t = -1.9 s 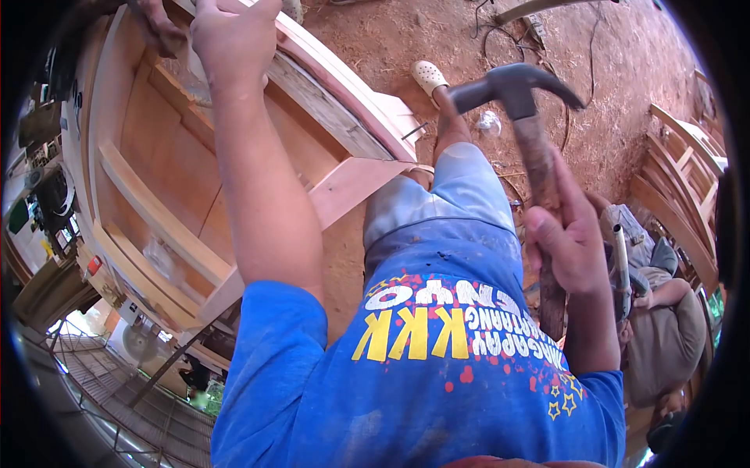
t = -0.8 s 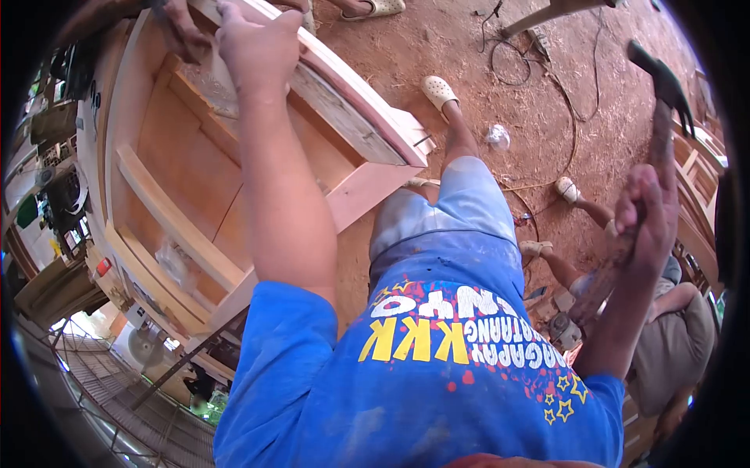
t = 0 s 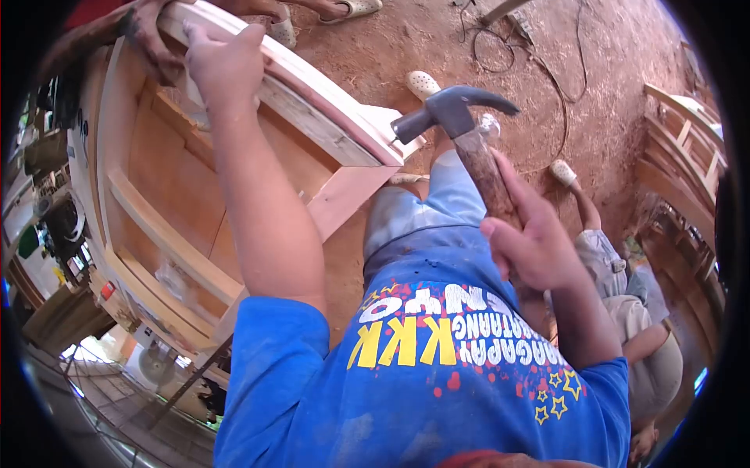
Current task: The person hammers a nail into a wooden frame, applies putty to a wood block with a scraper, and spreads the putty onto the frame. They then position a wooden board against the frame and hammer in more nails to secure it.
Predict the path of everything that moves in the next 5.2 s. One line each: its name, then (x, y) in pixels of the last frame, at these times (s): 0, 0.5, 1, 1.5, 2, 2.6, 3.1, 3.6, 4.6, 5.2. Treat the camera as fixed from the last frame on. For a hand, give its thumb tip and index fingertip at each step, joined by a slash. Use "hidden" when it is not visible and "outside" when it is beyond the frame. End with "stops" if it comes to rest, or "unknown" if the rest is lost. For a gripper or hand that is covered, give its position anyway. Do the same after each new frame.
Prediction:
claw hammer with wooden handle: (483, 173) (494, 159) (550, 147) (584, 139) (520, 141) (537, 212) (502, 228) (527, 179) (480, 168) (511, 140)
left hand: (260, 30)/(198, 29) (258, 29)/(196, 29) (262, 29)/(193, 28) (259, 31)/(192, 31) (252, 35)/(189, 36) (257, 50)/(188, 41) (296, 75)/(224, 55) (296, 89)/(200, 86) (296, 77)/(212, 80) (298, 81)/(217, 82)
right hand: (491, 233)/(484, 168) (500, 216)/(496, 155) (526, 178)/(532, 138) (554, 153)/(552, 121) (503, 185)/(506, 137) (524, 236)/(529, 211) (492, 265)/(499, 238) (522, 216)/(522, 182) (474, 187)/(481, 177) (487, 165)/(497, 150)

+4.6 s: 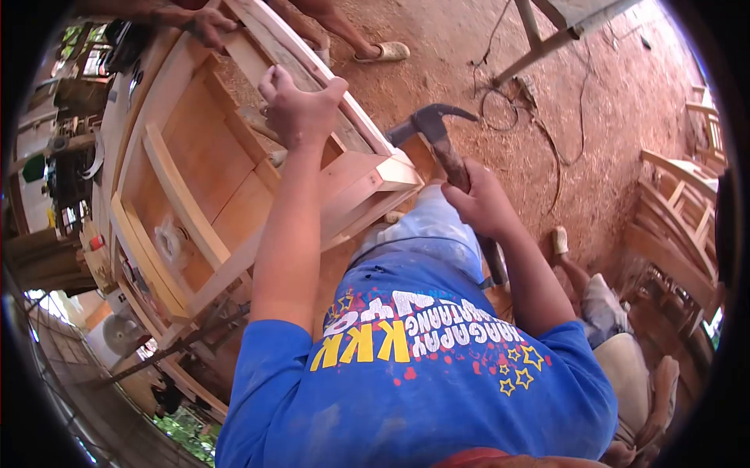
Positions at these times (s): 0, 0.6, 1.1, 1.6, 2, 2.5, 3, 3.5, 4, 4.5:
claw hammer with wooden handle: (455, 172) (480, 151) (464, 182) (425, 63) (405, 3) (431, 8) (408, 9) outside outside outside
left hand: (335, 82)/(276, 68) (335, 84)/(279, 71) (328, 85)/(272, 74) (281, 21)/(237, 33) (273, 12)/(226, 21) (257, 0)/outside (258, 2)/outside stops
right hand: (448, 185)/(456, 180) (459, 166)/(470, 160) (456, 200)/(466, 195) (418, 72)/(425, 70) (396, 11)/(405, 11) (425, 15)/(430, 13) (404, 16)/(409, 16) outside outside outside

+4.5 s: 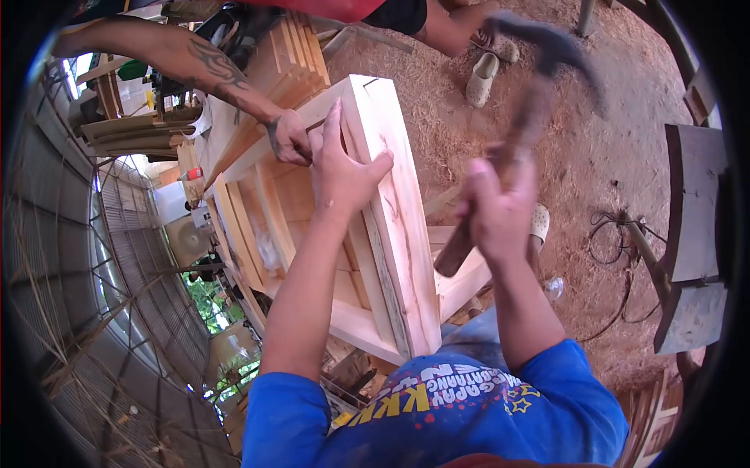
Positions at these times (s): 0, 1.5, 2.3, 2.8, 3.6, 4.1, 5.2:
claw hammer with wooden handle: (518, 138) (434, 144) (423, 147) (460, 132) (464, 174) (570, 330) (476, 399)
left hand: (384, 156)/(333, 100) (380, 156)/(328, 100) (379, 155)/(338, 133) (378, 155)/(335, 133) (371, 150)/(317, 117) (375, 172)/(316, 124) (272, 231)/(275, 227)
right hand: (473, 161)/(480, 153) (426, 168)/(435, 151) (409, 180)/(415, 164) (441, 163)/(450, 155) (457, 206)/(460, 195) (566, 343)/(567, 346) (460, 399)/(477, 404)

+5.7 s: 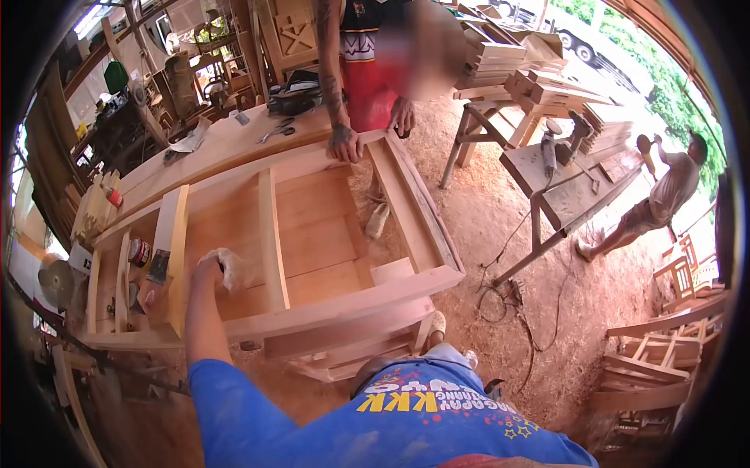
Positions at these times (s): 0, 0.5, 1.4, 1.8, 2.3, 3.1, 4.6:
claw hammer with wooden handle: (493, 390) (513, 358) (518, 290) (520, 293) (513, 325) (518, 283) (527, 289)
thin metal nail: hidden hidden (509, 308) (509, 309) (497, 334) hidden (463, 273)
left hand: (218, 270)/(219, 264) (229, 252)/(228, 249) (505, 302)/(504, 301) (512, 302)/(507, 305) (483, 307)/(488, 311) (483, 254)/(480, 255) (462, 271)/(457, 272)
right hand: (489, 409)/(496, 408) (506, 366)/(507, 372) (506, 313)/(513, 311) (513, 311)/(512, 310) (502, 336)/(499, 346) (513, 298)/(519, 275) (518, 286)/(515, 291)

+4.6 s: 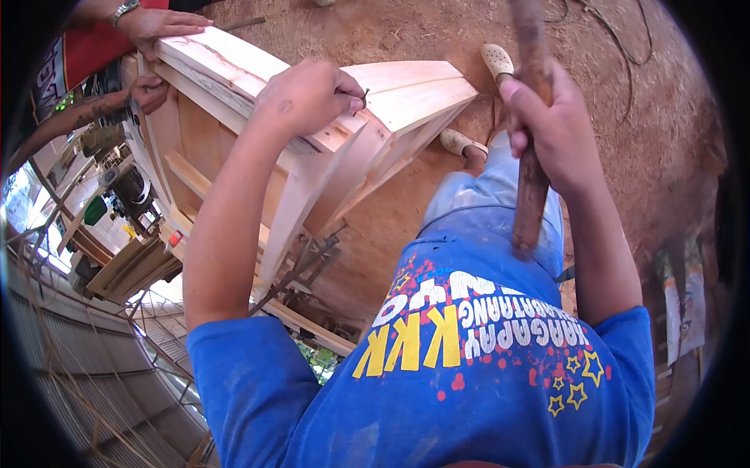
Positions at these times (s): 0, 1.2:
claw hammer with wooden handle: (534, 88) (503, 102)
left hand: (353, 105)/(355, 100) (336, 167)/(298, 159)
right hand: (495, 95)/(502, 93) (490, 120)/(496, 112)

